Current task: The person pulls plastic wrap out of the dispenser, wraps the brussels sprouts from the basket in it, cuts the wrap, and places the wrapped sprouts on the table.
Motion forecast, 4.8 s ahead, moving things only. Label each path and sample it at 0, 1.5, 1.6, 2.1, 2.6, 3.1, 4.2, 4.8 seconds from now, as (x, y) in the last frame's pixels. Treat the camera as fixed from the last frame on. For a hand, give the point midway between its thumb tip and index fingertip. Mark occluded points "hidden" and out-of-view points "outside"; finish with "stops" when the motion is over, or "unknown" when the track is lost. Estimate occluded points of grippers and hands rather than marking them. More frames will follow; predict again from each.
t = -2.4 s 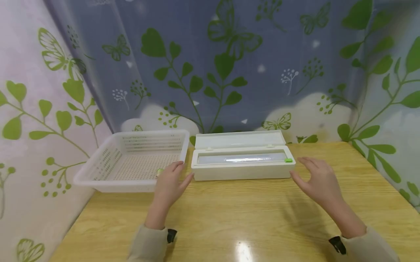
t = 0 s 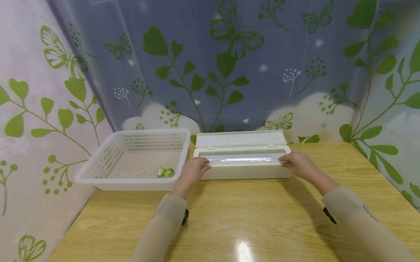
clear plastic wrap: (244, 159) (244, 155) (244, 155) (244, 155) (244, 154) (244, 154) (244, 151) (246, 149)
left hand: (211, 163) (209, 153) (209, 151) (209, 154) (209, 152) (207, 150) (204, 144) (204, 139)
right hand: (277, 161) (275, 153) (276, 150) (275, 151) (277, 149) (278, 146) (285, 142) (289, 138)

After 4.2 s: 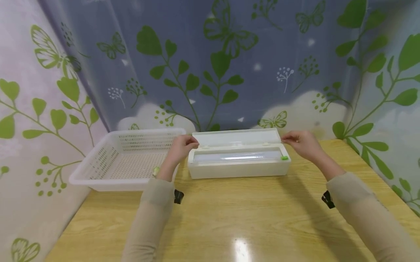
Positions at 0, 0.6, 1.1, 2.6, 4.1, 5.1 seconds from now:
clear plastic wrap: (239, 149) (240, 147) (240, 143) (242, 129) (242, 173) (243, 191)
left hand: (199, 143) (199, 138) (198, 133) (195, 108) (211, 188) (201, 215)
right hand: (279, 140) (283, 136) (287, 131) (294, 106) (272, 184) (291, 220)

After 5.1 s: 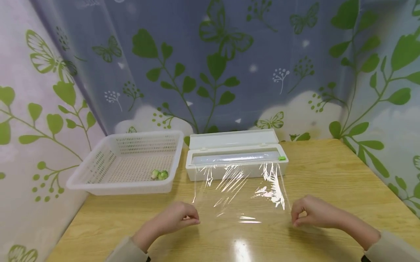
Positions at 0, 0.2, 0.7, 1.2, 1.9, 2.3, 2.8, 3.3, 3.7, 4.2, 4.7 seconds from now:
left hand: (199, 218) (197, 221) (200, 228) (202, 227) (204, 223) (204, 228) (206, 224) (205, 225) (203, 227) (201, 228) (201, 221)

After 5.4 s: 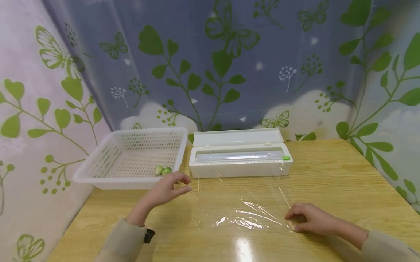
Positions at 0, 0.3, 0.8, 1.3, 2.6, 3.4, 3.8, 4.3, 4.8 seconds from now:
brussels sprout with pale stem: (159, 170) (159, 170) (159, 170) (159, 170) (160, 170) (157, 167) (157, 153) (166, 146) (179, 146)
left hand: (193, 183) (185, 169) (167, 159) (162, 160) (164, 167) (161, 164) (162, 153) (170, 145) (181, 144)

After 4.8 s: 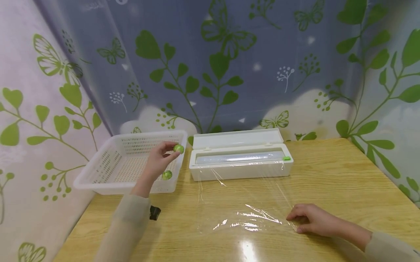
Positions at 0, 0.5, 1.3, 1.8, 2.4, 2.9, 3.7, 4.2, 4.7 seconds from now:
brussels sprout with pale stem: (178, 149) (200, 156) (238, 191) (246, 211) stops
left hand: (181, 147) (201, 155) (238, 188) (246, 206) (248, 209) (249, 207) (228, 205) (222, 227) (215, 214)
right hand: (287, 221) (287, 221) (286, 221) (286, 221) (286, 223) (292, 231) (289, 219) (287, 204) (288, 202)

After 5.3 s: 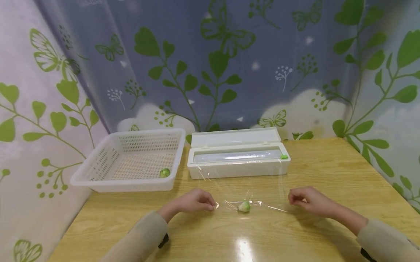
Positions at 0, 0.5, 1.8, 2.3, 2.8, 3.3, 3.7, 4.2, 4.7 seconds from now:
brussels sprout with pale stem: (244, 207) (244, 207) (241, 201) stops
left hand: (214, 204) (208, 199) (204, 197) (203, 197) (202, 197) (202, 197) (203, 192) (207, 202) (205, 203)
right hand: (287, 200) (286, 200) (278, 195) (277, 193) (277, 196) (280, 190) (283, 186) (278, 199) (277, 198)

